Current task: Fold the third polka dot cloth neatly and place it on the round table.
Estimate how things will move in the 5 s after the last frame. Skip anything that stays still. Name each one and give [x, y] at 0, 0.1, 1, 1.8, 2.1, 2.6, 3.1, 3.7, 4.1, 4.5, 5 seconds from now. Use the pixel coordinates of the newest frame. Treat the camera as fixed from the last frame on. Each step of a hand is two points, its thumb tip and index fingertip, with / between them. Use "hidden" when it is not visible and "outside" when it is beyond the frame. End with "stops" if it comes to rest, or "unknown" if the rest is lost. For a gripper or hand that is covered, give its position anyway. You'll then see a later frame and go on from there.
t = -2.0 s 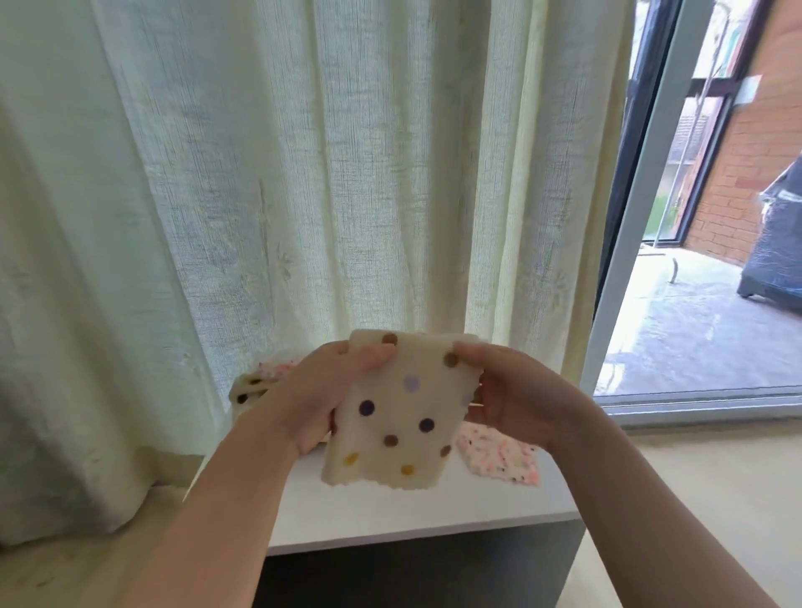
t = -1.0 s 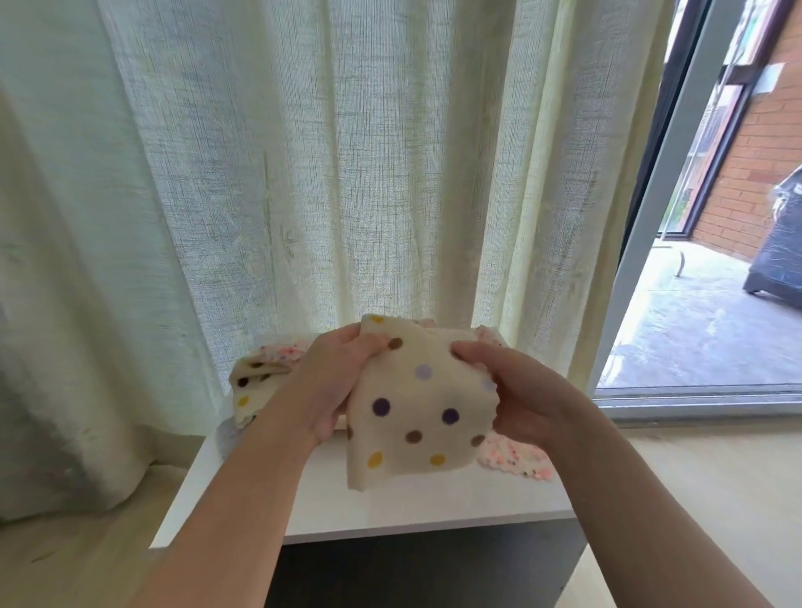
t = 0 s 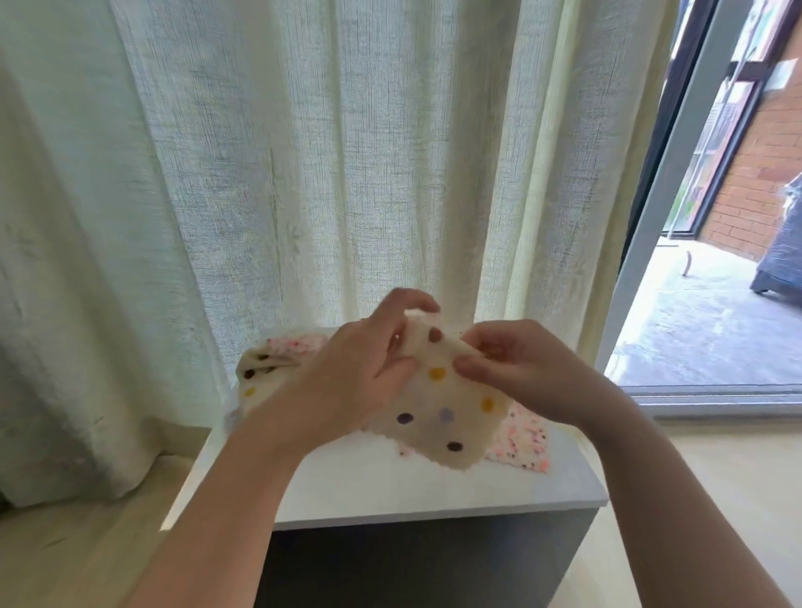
cream polka dot cloth: [439, 395] [444, 388] [396, 410] [422, 389] [414, 388] [423, 371] [420, 233] outside outside outside hidden
left hand: [421, 357]/[439, 319] [419, 353]/[414, 302] [385, 379]/[365, 387] [397, 367]/[364, 392] [387, 358]/[368, 347] [416, 334]/[408, 347] [414, 196]/[406, 215] outside outside outside unknown
right hand: [450, 361]/[450, 364] [464, 342]/[462, 351] [445, 402]/[437, 393] [461, 365]/[465, 358] [462, 352]/[471, 348] [428, 302]/[429, 305] [425, 224]/[436, 243] outside outside outside unknown

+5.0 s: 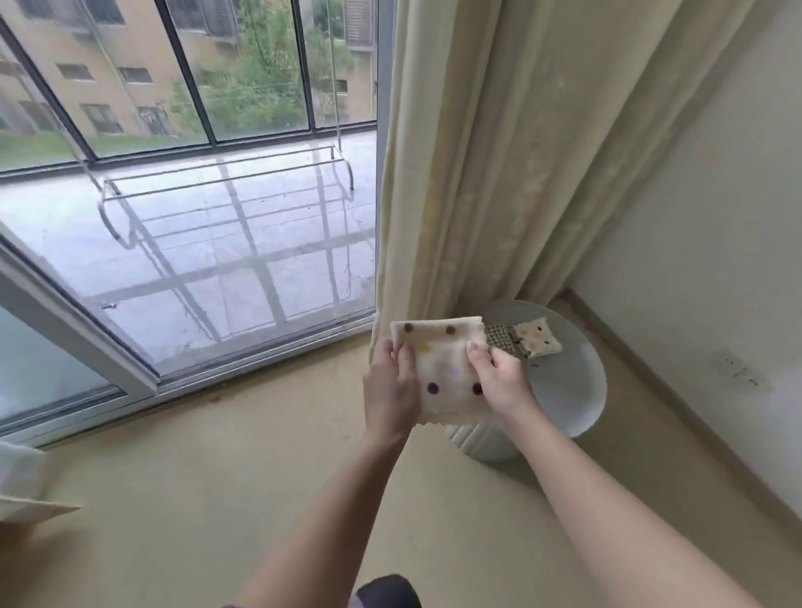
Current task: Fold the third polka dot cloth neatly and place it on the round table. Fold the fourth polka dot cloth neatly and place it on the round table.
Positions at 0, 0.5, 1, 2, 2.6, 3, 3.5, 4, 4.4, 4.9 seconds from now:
cream polka dot cloth: [441, 369] [575, 326] [547, 330] [539, 338] [539, 338] [539, 338] hidden hidden hidden hidden
left hand: [404, 343]/[407, 362] [552, 320]/[556, 321] [526, 326]/[529, 329] [544, 329]/[530, 315] [501, 366]/[485, 349] [150, 442]/[159, 420] outside outside outside outside
right hand: [468, 343]/[462, 366] [583, 319]/[577, 325] [552, 325]/[551, 329] [556, 333]/[546, 314] [512, 355]/[499, 321] [216, 409]/[210, 370] outside outside outside outside

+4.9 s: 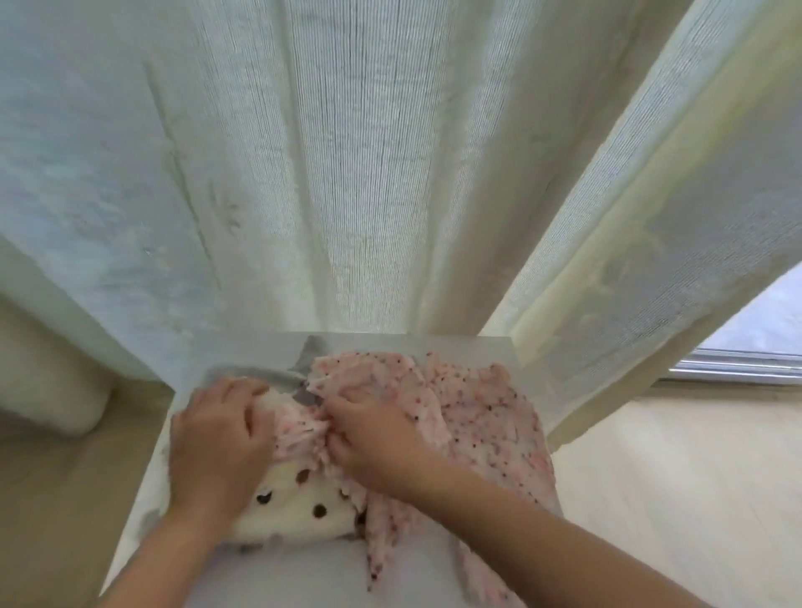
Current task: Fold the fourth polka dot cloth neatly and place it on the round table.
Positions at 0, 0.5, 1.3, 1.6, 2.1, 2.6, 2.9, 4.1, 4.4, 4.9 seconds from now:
cream polka dot cloth: [257, 445] [279, 430] [309, 589] [365, 568] [365, 573] [495, 528] [411, 521] outside outside outside
pink speckled cloth: [307, 429] [340, 403] hidden hidden hidden [305, 498] stops
left hand: [258, 406]/[263, 390] [261, 402]/[255, 398] [216, 451]/[253, 469] [288, 492]/[273, 526] [288, 442]/[349, 480] [423, 521]/[425, 496] [313, 424]/[332, 428] outside/[404, 576] outside outside
right hand: [331, 429]/[318, 420] [345, 395]/[351, 396] [347, 577]/[309, 529] [468, 471]/[453, 486] [474, 497]/[439, 488] [619, 451]/[536, 462] [492, 456]/[467, 478] [405, 599]/[421, 570] [498, 531]/[481, 500] outside

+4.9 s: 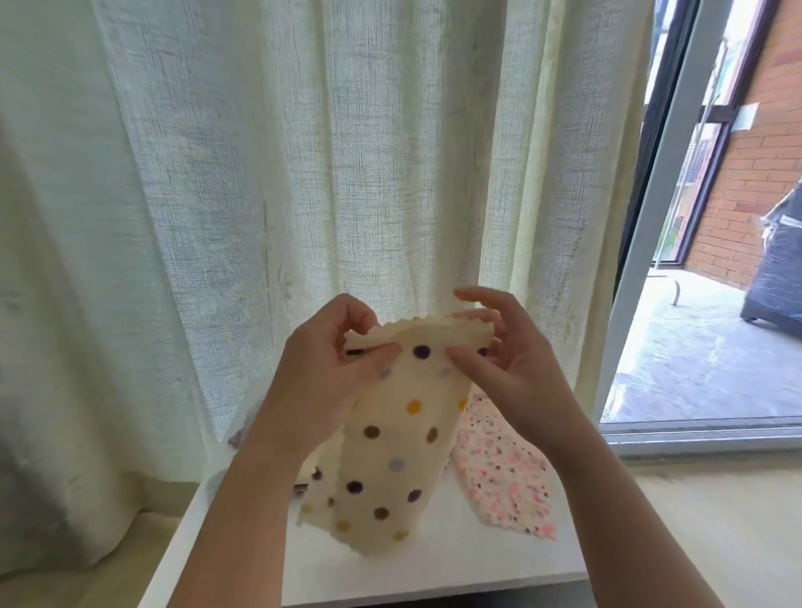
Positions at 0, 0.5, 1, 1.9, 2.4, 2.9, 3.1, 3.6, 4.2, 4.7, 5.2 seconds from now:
cream polka dot cloth: [395, 429] [395, 442] [446, 413] [405, 534] [419, 552] [414, 546] [404, 538] [394, 555] [393, 571] [388, 566] [395, 562]
left hand: [396, 351]/[373, 345] [404, 354]/[371, 360] [418, 386]/[425, 391] [382, 493]/[370, 476] [354, 540]/[331, 515] [320, 545]/[316, 518] [306, 530]/[302, 503] [295, 501]/[288, 501] [311, 509]/[303, 520] [363, 573]/[359, 506] [307, 607]/[325, 561]
right hand: [446, 346]/[450, 301] [453, 334]/[457, 338] [493, 328]/[484, 323] [509, 507]/[489, 481] [480, 494]/[496, 468] [498, 473]/[511, 492] [497, 486]/[502, 494] [492, 500]/[499, 511] [464, 514]/[459, 497] outside/[415, 511] outside/[364, 546]

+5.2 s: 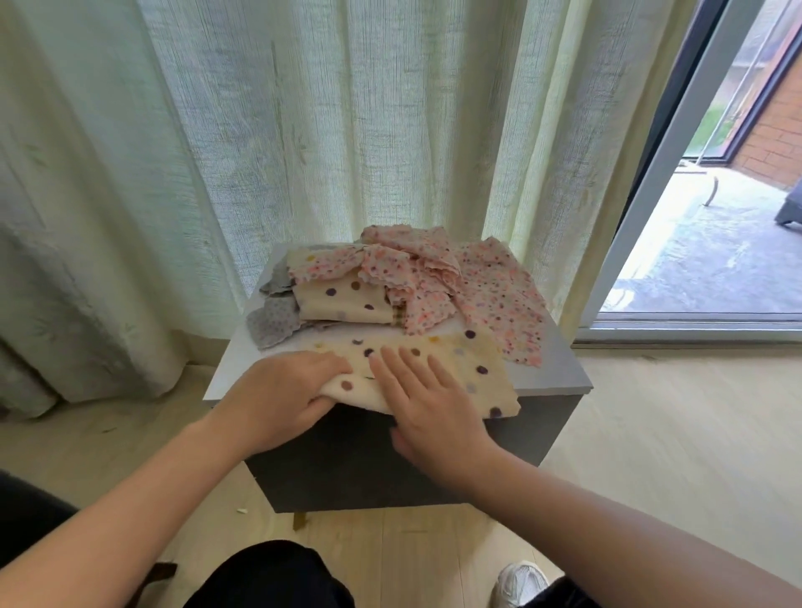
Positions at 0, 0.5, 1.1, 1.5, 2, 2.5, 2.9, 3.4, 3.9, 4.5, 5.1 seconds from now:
cream polka dot cloth: [407, 374] [424, 323] [442, 355] [435, 347] [440, 350] [445, 360] [460, 373] [456, 326] [455, 205] outside outside
left hand: [338, 394]/[350, 369] [365, 274]/[370, 297] [402, 305]/[391, 299] [399, 315]/[390, 302] [416, 343]/[415, 315] [415, 347]/[415, 332] [421, 361]/[423, 345] [416, 311]/[398, 307] [424, 215]/[417, 215] outside outside
right hand: [395, 437]/[381, 362] [457, 308]/[428, 308] [477, 299]/[482, 295] [467, 309]/[469, 308] [457, 348]/[472, 346] [455, 331]/[470, 332] [454, 331]/[481, 335] [469, 281]/[465, 281] [460, 166]/[460, 179] outside outside

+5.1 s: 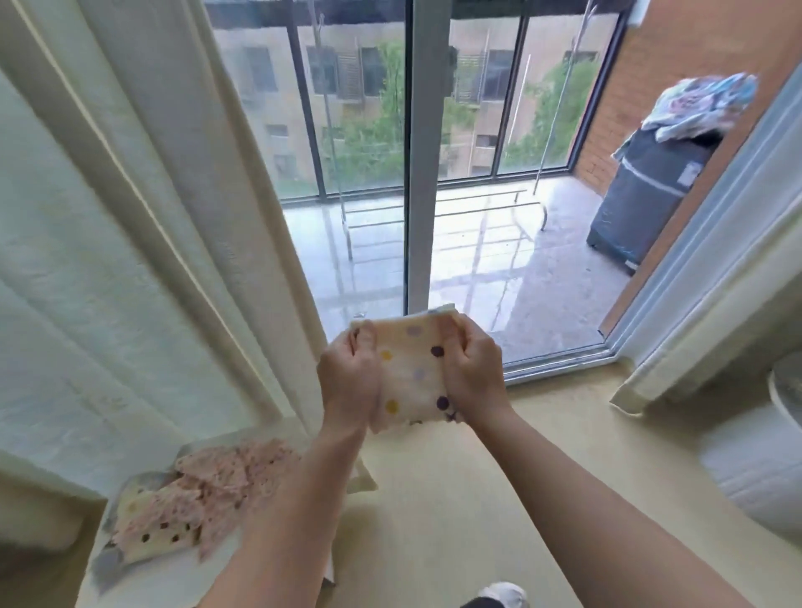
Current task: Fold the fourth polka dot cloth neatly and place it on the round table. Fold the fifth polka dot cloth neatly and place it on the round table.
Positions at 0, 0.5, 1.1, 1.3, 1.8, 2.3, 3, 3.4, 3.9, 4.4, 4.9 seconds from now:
cream polka dot cloth: [409, 367] [743, 322] outside outside outside outside outside stops
left hand: [364, 319]/[378, 347] [726, 277]/[714, 294] outside outside outside outside outside outside outside outside [771, 468]/[729, 435]
right hand: [446, 313]/[429, 320] [756, 291]/[741, 300] outside outside outside outside outside outside outside outside [752, 445]/[708, 403]

